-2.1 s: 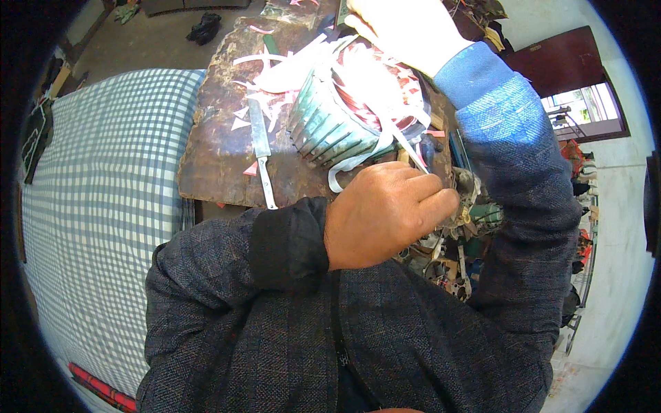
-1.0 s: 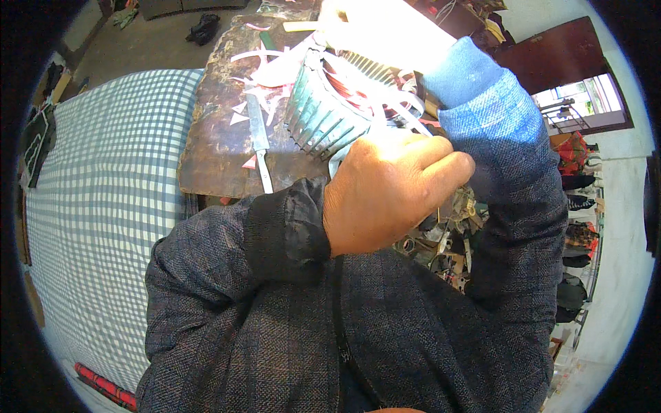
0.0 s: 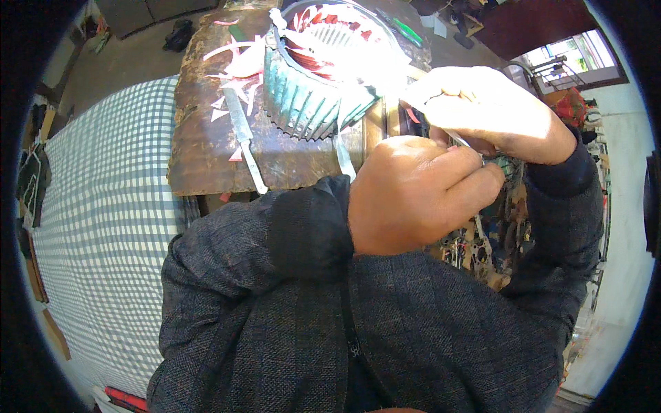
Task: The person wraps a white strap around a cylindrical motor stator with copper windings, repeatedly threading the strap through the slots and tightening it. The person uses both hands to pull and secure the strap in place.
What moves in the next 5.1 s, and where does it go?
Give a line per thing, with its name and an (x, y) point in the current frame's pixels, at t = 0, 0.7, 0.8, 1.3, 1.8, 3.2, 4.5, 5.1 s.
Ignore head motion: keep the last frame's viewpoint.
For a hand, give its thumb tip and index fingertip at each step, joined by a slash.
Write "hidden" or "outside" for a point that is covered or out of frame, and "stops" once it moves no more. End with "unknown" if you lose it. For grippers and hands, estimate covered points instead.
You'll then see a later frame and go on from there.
white strap: (452, 134) (447, 139) (443, 134) (422, 148) (434, 141) (316, 144) hidden (185, 137)
thin bamboo stick: hidden hidden hidden (486, 137) hidden hidden outside outside
left hand: (462, 196)/(483, 176) (467, 222)/(493, 204) (464, 225)/(490, 205) (468, 267)/(494, 249) (468, 248)/(492, 230) (291, 20)/(281, 12) unknown
right hand: (446, 131)/(428, 105) (412, 99)/(375, 62) (379, 72)/(352, 52) (440, 159)/(448, 185) (352, 65)/(319, 52) (340, 7)/(341, 17) (319, 23)/(327, 32) (308, 6)/(315, 12)

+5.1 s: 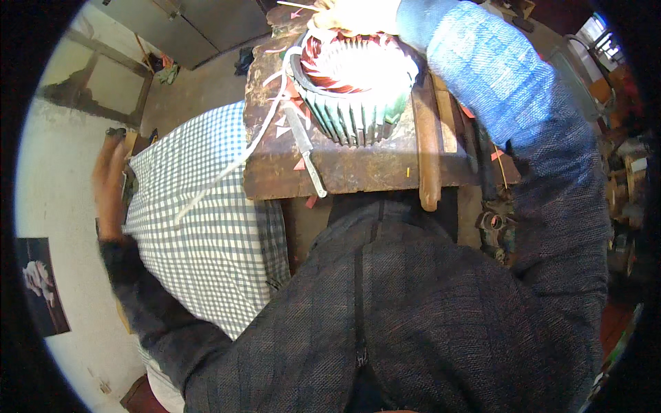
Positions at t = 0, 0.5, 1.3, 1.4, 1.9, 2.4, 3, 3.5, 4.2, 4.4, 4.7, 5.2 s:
white strap: (248, 153) (276, 57) (461, 165) (464, 166) (455, 192) (464, 158) (479, 181) (466, 175) (408, 189) (401, 184) (406, 164) (419, 184)
thin bamboo stick: (299, 6) (314, 14) (391, 55) (404, 64) (472, 125) (519, 173) (536, 170) (532, 180) hidden hidden hidden hidden
left hand: (120, 158)/(119, 145) (253, 58)/(269, 68) (486, 288)/(519, 254) (486, 294)/(518, 262) (378, 146)/(383, 132) (384, 103)/(403, 91) (437, 145)/(451, 128) (381, 108)/(392, 93) (357, 119)/(368, 108) (397, 148)/(410, 156) (416, 183)/(438, 193) (433, 228)/(445, 225)
right hand: (325, 27)/(335, 30) (339, 27)/(342, 32) (354, 77)/(340, 60) (364, 92)/(343, 75) (441, 149)/(436, 120) (489, 189)/(474, 171) (501, 199)/(485, 189) (492, 194)/(478, 215) (464, 201)/(465, 193) (440, 138)/(421, 110) (377, 130)/(360, 115) (369, 137)/(357, 123)

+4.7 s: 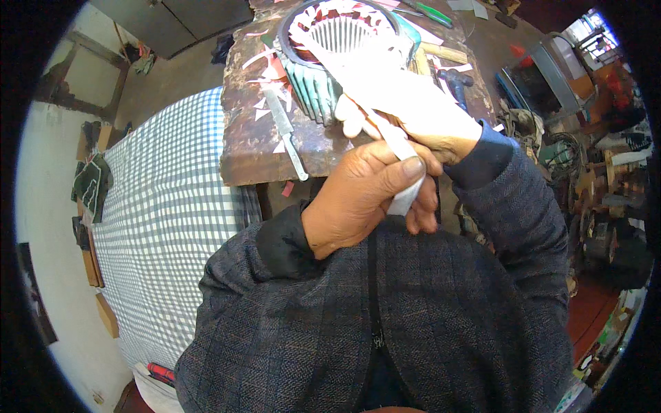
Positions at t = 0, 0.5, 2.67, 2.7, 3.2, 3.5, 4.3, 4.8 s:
green finned motor stator with copper windings: (336, 54) (336, 54) (336, 54) (336, 54) (336, 54) (336, 54) (336, 54) (331, 69)
white strap: (395, 142) (408, 164) (286, 169) (275, 173) (217, 125) (192, 113) (165, 83) (237, 130)
thin bamboo stick: hidden hidden (351, 229) (333, 238) (164, 357) (105, 395) hidden hidden
left hand: (412, 156)/(432, 169) (428, 205)/(439, 202) (258, 36)/(269, 21) (258, 36)/(268, 19) (271, 50)/(269, 42) (257, 59)/(253, 49) (253, 33)/(279, 28) (234, 27)/(244, 43)
right hand: (367, 106)/(348, 91) (363, 109)/(349, 96) (360, 242)/(368, 215) (346, 252)/(357, 226) (228, 325)/(217, 286) (147, 348)/(122, 316) (83, 142)/(95, 139) outside

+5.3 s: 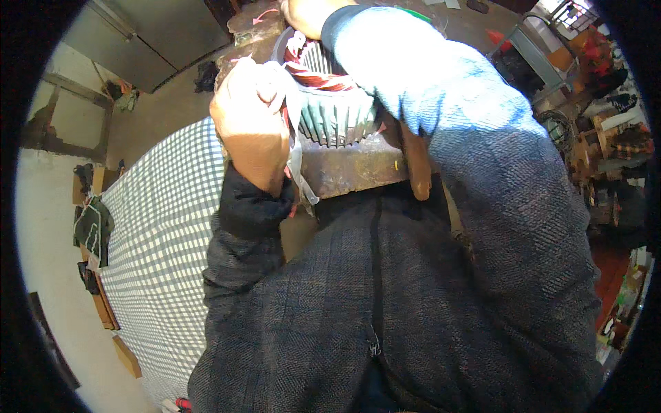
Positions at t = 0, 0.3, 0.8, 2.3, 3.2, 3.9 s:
green finned motor stator with copper windings: (328, 95) (339, 77) (334, 77) (356, 65) stops
white strap: (294, 145) (298, 73) (282, 63) (447, 165) (373, 135) (244, 182)
thin bamboo stick: hidden hidden hidden (490, 165) (499, 231) (475, 220)
left hand: (278, 85)/(268, 83) (282, 70)/(297, 84) (253, 65)/(277, 69) (370, 111)/(385, 111) (218, 26)/(232, 15) (85, 136)/(85, 113)
right hand: (285, 4)/(300, 13) outside (335, 21)/(348, 22) (467, 190)/(465, 191) (480, 248)/(477, 234) (454, 242)/(451, 227)

